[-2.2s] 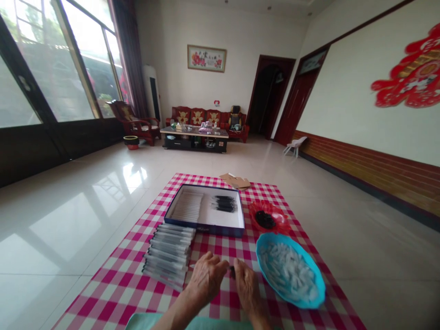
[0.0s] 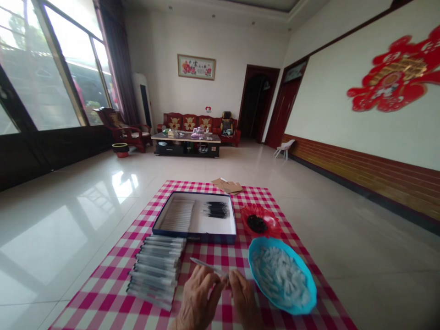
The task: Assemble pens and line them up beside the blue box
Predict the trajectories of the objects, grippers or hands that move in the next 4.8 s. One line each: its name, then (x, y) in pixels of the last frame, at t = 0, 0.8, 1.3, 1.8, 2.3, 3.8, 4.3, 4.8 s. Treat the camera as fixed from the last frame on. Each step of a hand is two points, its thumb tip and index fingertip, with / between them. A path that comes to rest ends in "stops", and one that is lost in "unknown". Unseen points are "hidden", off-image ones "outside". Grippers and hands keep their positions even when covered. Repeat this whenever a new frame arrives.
clear pen barrel: (208, 267) (206, 253) (218, 259) (218, 260) (217, 269) (215, 279) (199, 281) (204, 289)
small black end plug: hidden hidden hidden hidden (233, 251) (226, 269) (221, 274) (220, 277)
left hand: (220, 280)/(222, 285) (210, 255)/(211, 247) (220, 266)/(221, 254) (218, 266)/(220, 254) (216, 272)/(221, 258) (212, 284)/(213, 287) (206, 273)/(209, 270) (211, 281)/(212, 276)
right hand: (233, 272)/(227, 284) (232, 270)/(231, 290) (264, 221)/(258, 218) unknown

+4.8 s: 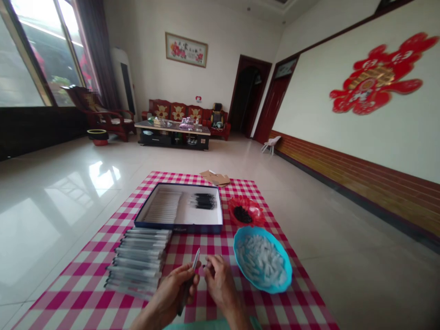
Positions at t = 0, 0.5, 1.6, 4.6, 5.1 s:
clear pen barrel: (189, 279) (187, 284) (206, 282) hidden hidden
small black end plug: (205, 266) hidden (195, 263) stops
left hand: (196, 270)/(197, 265) (196, 273)/(197, 270) (207, 287)/(212, 286) (181, 194)/(181, 189) (183, 193)/(182, 188)
right hand: (208, 267)/(202, 260) (243, 259)/(238, 257) (220, 263)/(217, 257) unknown

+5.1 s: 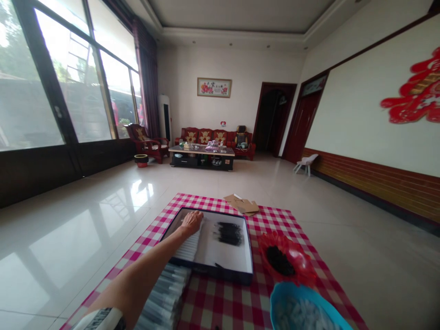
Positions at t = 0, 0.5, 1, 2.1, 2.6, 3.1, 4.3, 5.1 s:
small black end plug: outside outside hidden hidden hidden outside (231, 325) hidden
clear pen barrel: hidden (211, 245) (211, 248) (221, 318) outside (198, 327) (219, 328) (207, 327)
black ink refill: hidden hidden hidden (254, 285) (244, 319) hidden hidden hidden
left hand: (206, 221)/(205, 215) (213, 249)/(213, 251) (212, 250)/(212, 253) (221, 323)/(233, 305) outside (206, 312)/(212, 298) (223, 329)/outside outside

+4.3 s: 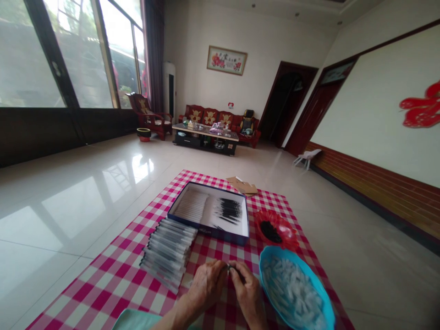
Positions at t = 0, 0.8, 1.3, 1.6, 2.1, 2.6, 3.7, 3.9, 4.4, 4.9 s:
clear pen barrel: (220, 269) (210, 267) (210, 267) (210, 267) (210, 267) (211, 268) (220, 264) (224, 260) (228, 267) (228, 265)
left hand: (223, 270)/(225, 273) (223, 270)/(228, 271) (224, 270)/(228, 271) (224, 272)/(229, 271) (224, 272)/(229, 275) (224, 273)/(230, 274) (226, 258)/(225, 260) (229, 262)/(230, 263) (228, 269)/(230, 275) (228, 266)/(229, 278)
right hand: (232, 268)/(228, 263) (233, 264)/(229, 272) (232, 265)/(229, 270) (235, 266)/(230, 270) (234, 265)/(229, 272) (235, 265)/(230, 272) (236, 268)/(226, 292) (262, 251)/(255, 258) (284, 248)/(277, 246) (284, 273)/(277, 272)

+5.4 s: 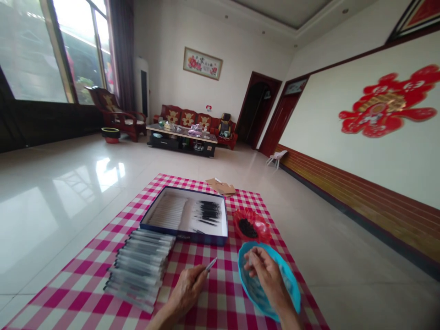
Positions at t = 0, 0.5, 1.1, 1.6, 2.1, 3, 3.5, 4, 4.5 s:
clear pen barrel: (208, 269) (205, 273) (208, 278) (209, 277) (211, 277) (210, 278) (180, 259) (149, 240) (150, 240)
translucent pen cap: (247, 261) (225, 261) (225, 268) (218, 268) (219, 270) (219, 271) (192, 257) (164, 243) (165, 243)
left hand: (208, 269)/(210, 279) (205, 276)/(210, 267) (208, 279)/(215, 275) (212, 277)/(210, 294) (209, 280)/(212, 291) (204, 288)/(210, 285) unknown
right hand: (252, 252)/(248, 255) (227, 262)/(223, 257) (224, 268)/(222, 264) (223, 266)/(219, 258) (223, 267)/(218, 261) (222, 268)/(219, 264) (227, 265)/(222, 261) (222, 267)/(219, 261) (221, 268)/(219, 262)

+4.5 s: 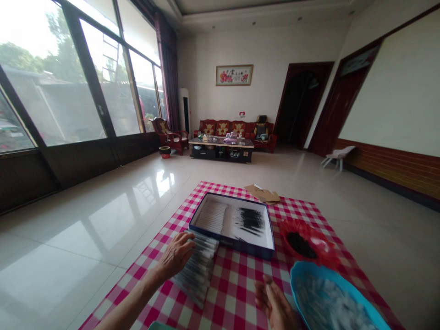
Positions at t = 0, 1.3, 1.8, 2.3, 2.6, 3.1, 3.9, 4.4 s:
clear pen barrel: hidden (216, 222) (225, 210) (244, 260) (241, 255) (241, 255) (242, 255) (261, 277)
black ink refill: hidden hidden hidden hidden hidden (240, 236) (243, 220) (296, 266)
left hand: (193, 249)/(197, 249) (217, 224)/(217, 219) (225, 213)/(225, 213) (246, 261)/(248, 260) (242, 255)/(245, 255) (241, 256)/(244, 255) (243, 257)/(247, 256) (262, 285)/(270, 272)

